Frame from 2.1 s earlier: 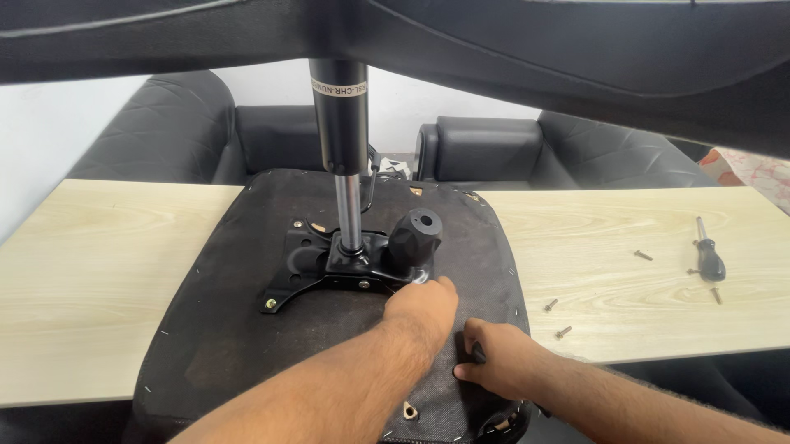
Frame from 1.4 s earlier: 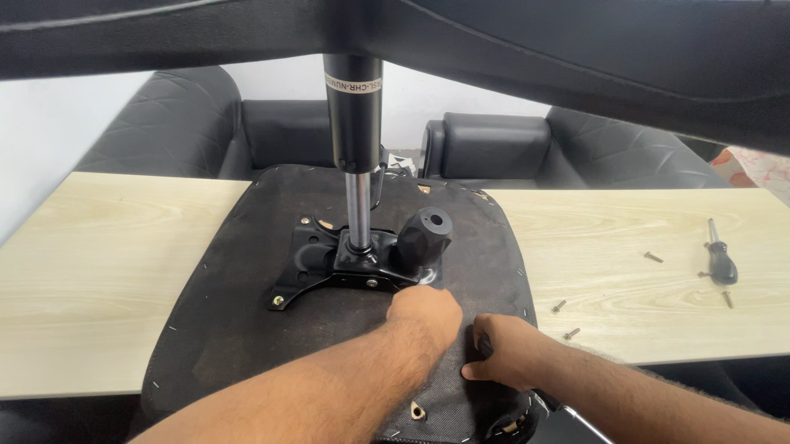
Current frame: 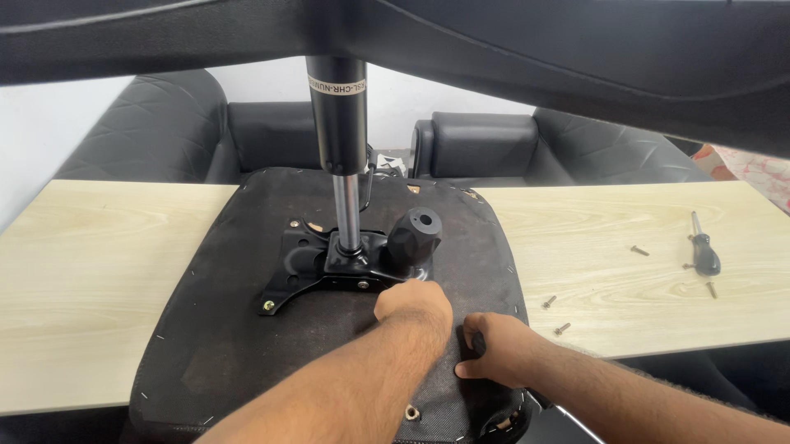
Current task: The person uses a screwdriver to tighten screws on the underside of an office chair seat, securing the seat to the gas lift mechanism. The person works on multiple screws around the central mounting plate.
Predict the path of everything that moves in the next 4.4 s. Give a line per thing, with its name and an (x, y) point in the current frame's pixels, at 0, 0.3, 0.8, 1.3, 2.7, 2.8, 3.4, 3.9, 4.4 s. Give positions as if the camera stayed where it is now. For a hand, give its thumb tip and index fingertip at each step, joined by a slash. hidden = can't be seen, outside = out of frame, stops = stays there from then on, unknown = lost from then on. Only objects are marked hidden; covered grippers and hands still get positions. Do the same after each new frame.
black-handled screwdriver: (476, 344) (472, 342) (475, 345) (474, 345) (443, 303) (443, 301) (439, 305) (436, 300) (460, 299)
left hand: (425, 337)/(419, 325) (424, 340)/(436, 319) (429, 337)/(426, 304) (430, 334)/(424, 310) (372, 355)/(345, 328) (371, 374)/(343, 327) (373, 371)/(347, 326) (373, 369)/(350, 324) (378, 372)/(355, 326)
right hand: (459, 373)/(474, 350) (458, 374)/(470, 347) (457, 374)/(472, 350) (458, 374)/(471, 349) (423, 322)/(428, 307) (426, 320)/(429, 310) (437, 318)/(437, 314) (434, 312)/(442, 312) (447, 310)/(446, 306)

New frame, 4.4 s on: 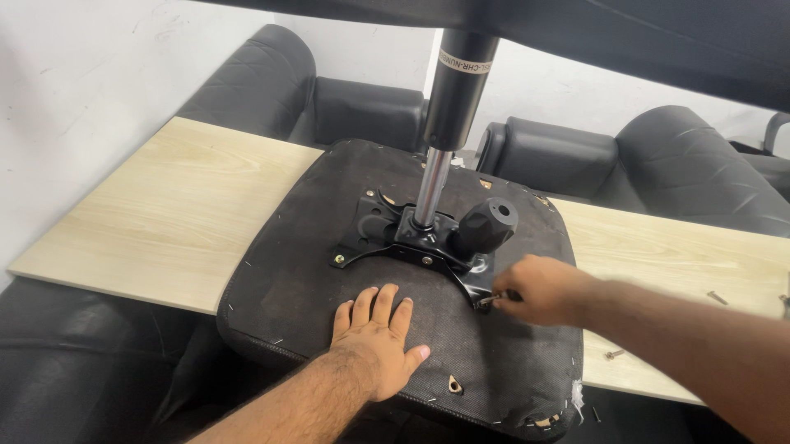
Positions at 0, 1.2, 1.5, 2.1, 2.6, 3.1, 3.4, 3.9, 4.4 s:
black-handled screwdriver: (512, 296) (610, 361) (628, 377) (608, 418) (531, 328) (443, 253) (418, 226) (391, 206) (386, 205)
dark metal screw: (486, 301) (599, 344) (599, 344) (599, 344) hidden hidden hidden hidden hidden
left hand: (423, 348)/(404, 301) (417, 356)/(396, 304) (375, 334)/(337, 282) (287, 287)/(215, 280) (292, 301)/(219, 294) (291, 311)/(227, 297) (286, 313)/(223, 300) stops
right hand: (498, 304)/(496, 301) (582, 363)/(609, 370) (612, 385)/(630, 375) (603, 442)/(595, 404) (536, 367)/(541, 303) (429, 272)/(441, 229) (407, 242)/(421, 198) (381, 217)/(395, 182) (368, 209)/(394, 169)

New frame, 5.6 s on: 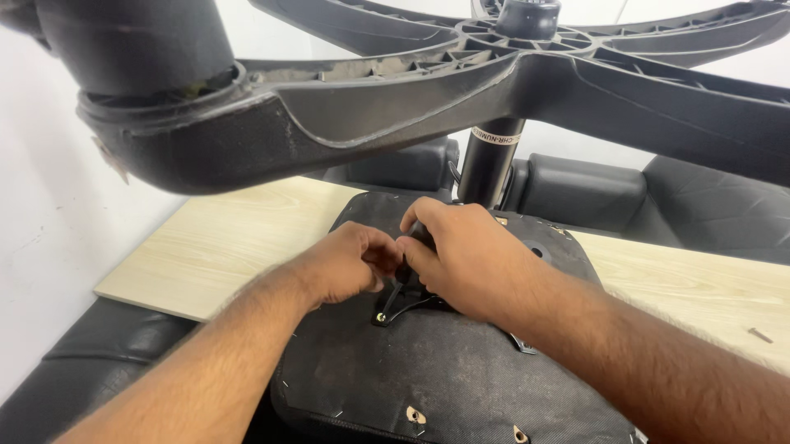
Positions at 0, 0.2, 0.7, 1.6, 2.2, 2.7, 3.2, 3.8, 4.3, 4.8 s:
left hand: (381, 284)/(404, 257) (408, 288)/(415, 253) (416, 279)/(419, 262) (421, 276)/(416, 246) (415, 277)/(407, 251) (417, 280)/(411, 248) (414, 281)/(409, 236) (418, 279)/(411, 252) (418, 273)/(409, 249) (418, 268)/(404, 247)
right hand: (402, 245)/(413, 235) (406, 235)/(418, 228) (397, 235)/(410, 212) (395, 237)/(411, 225) (408, 234)/(418, 214) (412, 244)/(414, 220) (411, 241)/(415, 216) (404, 243)/(433, 219) (408, 237)/(421, 205) (410, 231)/(414, 201)

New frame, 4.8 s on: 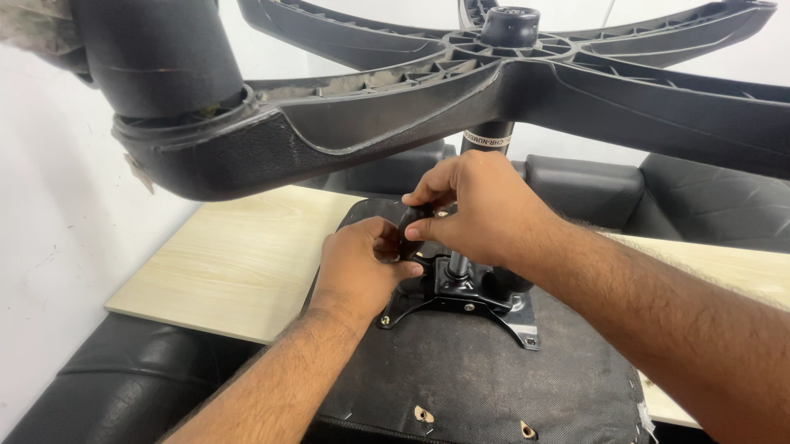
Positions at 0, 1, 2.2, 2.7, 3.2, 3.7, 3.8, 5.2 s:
left hand: (419, 270)/(403, 250) (410, 284)/(412, 261) (417, 275)/(405, 255) (411, 271)/(404, 252) (418, 279)/(399, 263) (414, 275)/(413, 250) (415, 273)/(411, 248) (414, 269)/(401, 248)
right hand: (409, 235)/(410, 206) (390, 252)/(396, 223) (397, 247)/(410, 214) (394, 237)/(414, 224) (390, 248)/(398, 228) (390, 242)/(404, 224) (395, 241)/(403, 222) (392, 229)/(410, 218)

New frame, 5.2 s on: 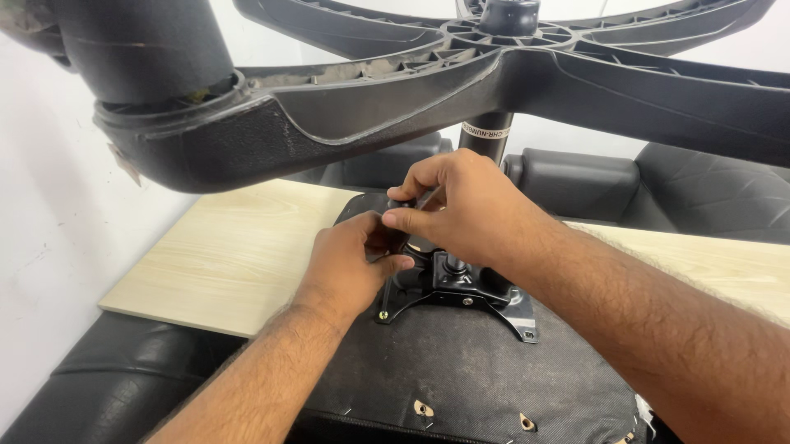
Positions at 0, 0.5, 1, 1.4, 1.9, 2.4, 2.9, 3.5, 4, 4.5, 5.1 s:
black-handled screwdriver: (395, 238) (392, 237) (392, 237) (395, 240) (390, 239) (398, 241) (394, 238) (394, 237) (411, 238) (405, 235) (400, 241)
right hand: (388, 221)/(406, 211) (389, 227)/(401, 202) (381, 221)/(399, 203) (390, 224)/(400, 205) (383, 226)/(384, 204) (396, 230)/(404, 206) (389, 224)/(400, 219) (399, 227)/(403, 198) (405, 213)/(433, 214) (401, 215)/(418, 202) (397, 233)/(407, 205)

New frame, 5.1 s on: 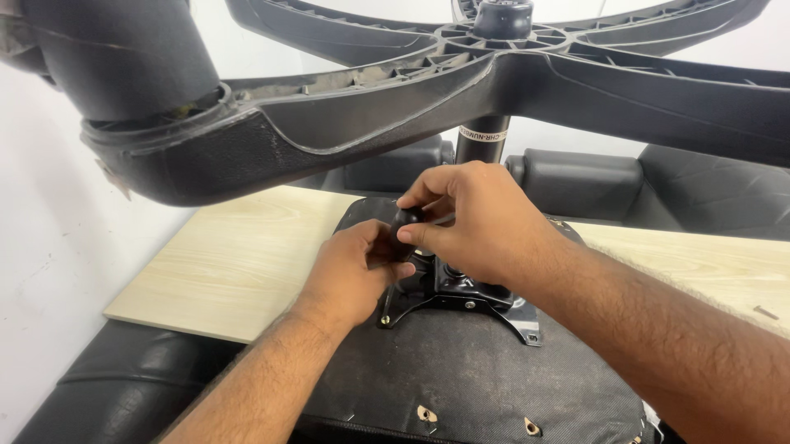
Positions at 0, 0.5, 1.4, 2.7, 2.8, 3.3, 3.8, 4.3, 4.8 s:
black-handled screwdriver: (402, 244) (410, 244) (418, 243) (409, 249) (406, 250) (407, 244) (407, 242) (403, 235) (407, 232)
left hand: (407, 266)/(403, 247) (412, 270)/(409, 241) (419, 269)/(414, 240) (422, 285)/(408, 255) (421, 283)/(414, 254) (423, 276)/(415, 247) (425, 278)/(406, 250) (417, 269)/(405, 239) (410, 263)/(404, 241)
right hand: (400, 236)/(409, 208) (410, 228)/(414, 213) (420, 224)/(427, 209) (413, 248)/(409, 215) (412, 251)/(406, 221) (404, 239)/(405, 214) (404, 240)/(403, 216) (396, 234)/(396, 207) (410, 219)/(417, 197)

